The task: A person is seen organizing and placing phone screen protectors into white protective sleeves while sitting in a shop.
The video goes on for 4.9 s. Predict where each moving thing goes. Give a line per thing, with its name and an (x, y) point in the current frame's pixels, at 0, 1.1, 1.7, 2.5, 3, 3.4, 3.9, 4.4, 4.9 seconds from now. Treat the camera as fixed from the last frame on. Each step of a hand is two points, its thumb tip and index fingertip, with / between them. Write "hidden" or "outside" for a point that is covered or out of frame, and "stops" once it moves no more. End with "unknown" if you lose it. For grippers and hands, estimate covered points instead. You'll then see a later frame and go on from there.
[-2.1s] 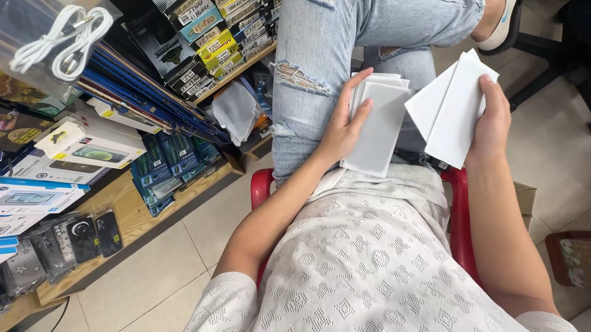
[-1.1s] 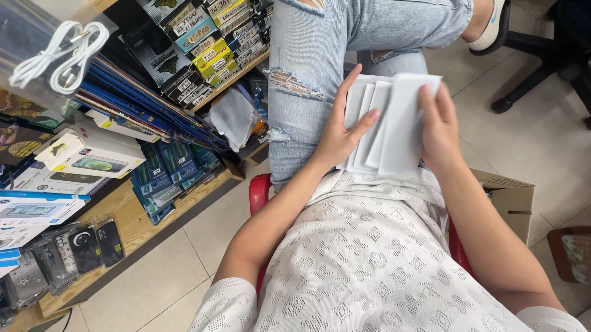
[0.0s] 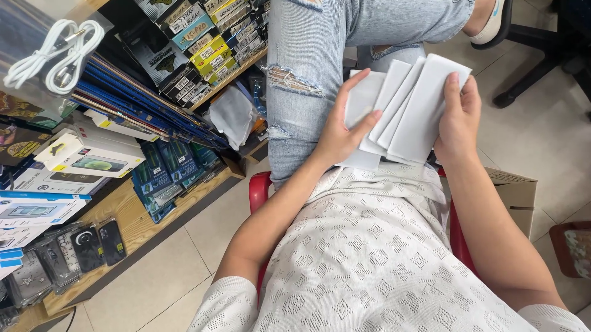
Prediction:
stack of white sleeved screen protectors: (397, 113) (380, 139) (368, 131) (350, 103) (374, 122) (371, 137) (373, 126) (376, 131) (370, 134)
white protective sleeve: hidden hidden (371, 116) (420, 92) (422, 89) (391, 105) (393, 111) (394, 109) (385, 97)
black screen protector with gold gorilla logo: hidden hidden hidden hidden hidden hidden hidden (429, 75) (475, 74)
left hand: (380, 112)/(367, 70) (366, 102)/(392, 85) (365, 104)/(376, 103) (357, 94)/(341, 70) (381, 118)/(370, 67) (391, 121)/(390, 119) (392, 118)/(385, 127) (392, 114)/(380, 131) (378, 101)/(377, 119)
right hand: (456, 72)/(444, 78) (405, 149)/(403, 144) (423, 152)/(375, 142) (465, 71)/(466, 70) (473, 72)/(473, 64) (434, 82)/(435, 78) (440, 78)/(424, 90) (439, 71)/(427, 78) (517, 59)/(493, 68)

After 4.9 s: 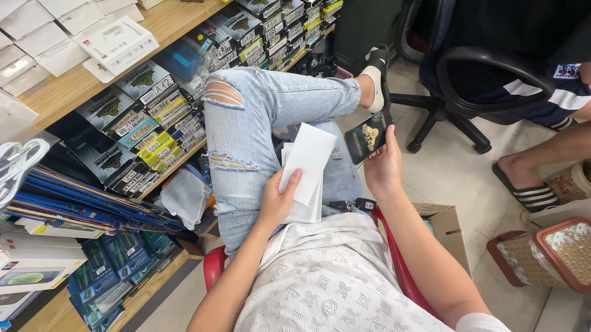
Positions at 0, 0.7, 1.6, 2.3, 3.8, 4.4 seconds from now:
black screen protector with gold gorilla logo: (368, 137) (326, 156) (324, 155) (324, 154) (322, 148) (327, 152)
right hand: (390, 125)/(379, 132) (332, 152)/(329, 124) (340, 145)/(341, 117) (334, 153)/(322, 133) (336, 155)/(328, 128) (335, 153)/(327, 130)

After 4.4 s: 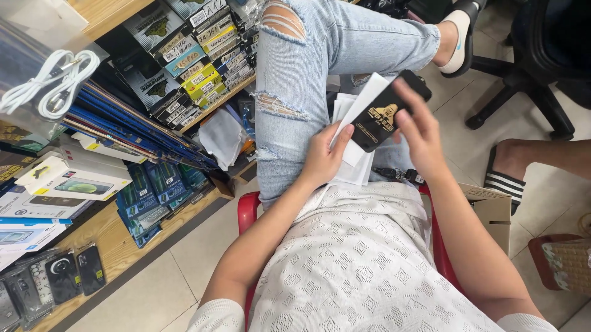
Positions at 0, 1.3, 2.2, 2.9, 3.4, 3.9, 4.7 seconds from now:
white protective sleeve: (356, 117) (346, 110) (346, 108) (353, 110) (353, 109) (362, 113) (355, 112)
black screen protector with gold gorilla logo: (389, 111) (376, 98) (375, 97) (380, 103) (383, 102) (388, 111) (386, 105)
left hand: (353, 125)/(358, 129) (337, 118)/(349, 122) (336, 121)/(347, 128) (344, 123)/(353, 130) (342, 122)/(351, 126) (349, 128)/(357, 124) (348, 124)/(355, 135)
right hand: (400, 113)/(395, 85) (372, 127)/(359, 110) (366, 152)/(352, 138) (386, 125)/(391, 84) (362, 154)/(349, 137) (390, 118)/(414, 74) (391, 114)/(392, 95)

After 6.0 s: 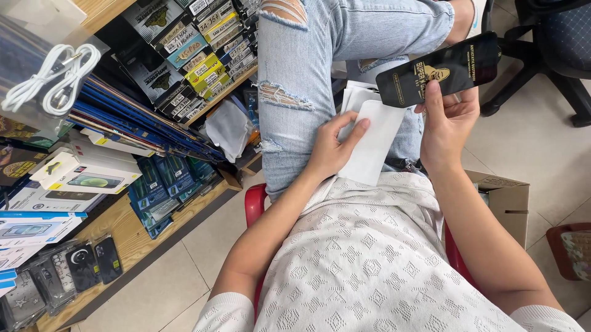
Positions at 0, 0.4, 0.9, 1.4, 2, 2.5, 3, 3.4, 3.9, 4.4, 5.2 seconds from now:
stack of white sleeved screen protectors: (358, 106) (357, 105) (357, 107) (354, 107) (364, 129) (368, 127) (368, 130) (369, 130) (362, 129) (358, 118) (360, 128)
white protective sleeve: (372, 142) (373, 143) (372, 144) (370, 141) (459, 112) (482, 193) (463, 195) (461, 194) hidden hidden hidden
black screen protector with gold gorilla logo: (438, 71) (422, 77) (403, 90) (378, 117) hidden hidden hidden hidden hidden hidden hidden
left hand: (369, 123)/(366, 128) (369, 121)/(369, 128) (366, 123)/(369, 127) (364, 119)/(365, 126) (356, 111)/(373, 119) (359, 111)/(375, 120) (360, 114)/(375, 123) (360, 114)/(376, 122) (356, 126)/(374, 118) (368, 126)/(367, 102) (380, 135)/(369, 134)
right hand: (431, 82)/(443, 80) (417, 91)/(430, 80) (398, 103)/(435, 55) (385, 116)/(390, 91) (503, 88)/(519, 69) (509, 191)/(507, 179) (456, 205)/(453, 196) (445, 211)/(450, 195) (489, 109)/(482, 101) (402, 98)/(402, 95) (405, 97)/(404, 100)

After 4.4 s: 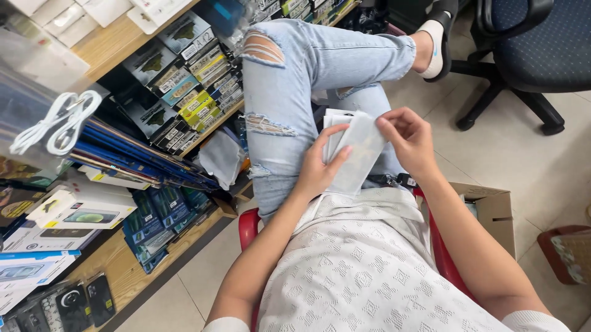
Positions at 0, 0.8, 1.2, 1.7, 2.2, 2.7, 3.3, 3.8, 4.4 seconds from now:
stack of white sleeved screen protectors: (340, 140) (343, 149) (343, 148) (343, 150) (344, 149) (344, 154) (343, 158) (342, 157) (338, 157)
white protective sleeve: (356, 153) (358, 149) (362, 150) (362, 153) (357, 156) (351, 153) (347, 158) (345, 157) (340, 154)
black screen protector with gold warrior design: hidden hidden (391, 118) (391, 117) (386, 115) (398, 111) (374, 123) (373, 121) (364, 115)
left hand: (350, 147)/(347, 126) (361, 154)/(352, 154) (359, 156)/(352, 150) (353, 151)/(351, 151) (356, 146)/(355, 150) (350, 146)/(351, 153) (351, 144)/(353, 152) (348, 142)/(352, 146) (339, 140)/(342, 156)
right hand: (378, 121)/(378, 118) (380, 120)/(380, 122) (407, 104)/(403, 105) (403, 105)/(400, 108) (381, 114)/(380, 119) (407, 97)/(404, 108) (375, 126)/(379, 91) (366, 145)/(351, 124) (354, 157)/(340, 126)

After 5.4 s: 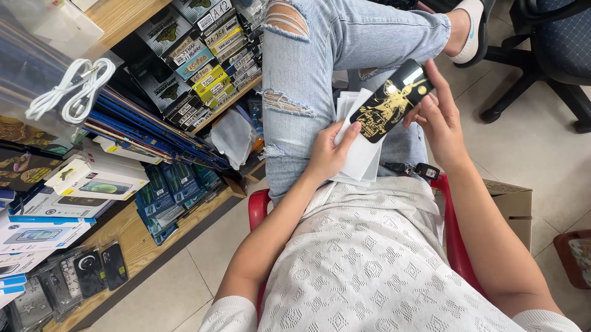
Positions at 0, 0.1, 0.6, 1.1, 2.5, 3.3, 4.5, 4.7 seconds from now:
right hand: (425, 99)/(431, 62) (420, 101)/(429, 63) (371, 142)/(356, 117) (422, 98)/(427, 64) (377, 135)/(360, 120) (378, 141)/(364, 118) (365, 145)/(353, 113) (378, 136)/(364, 111)

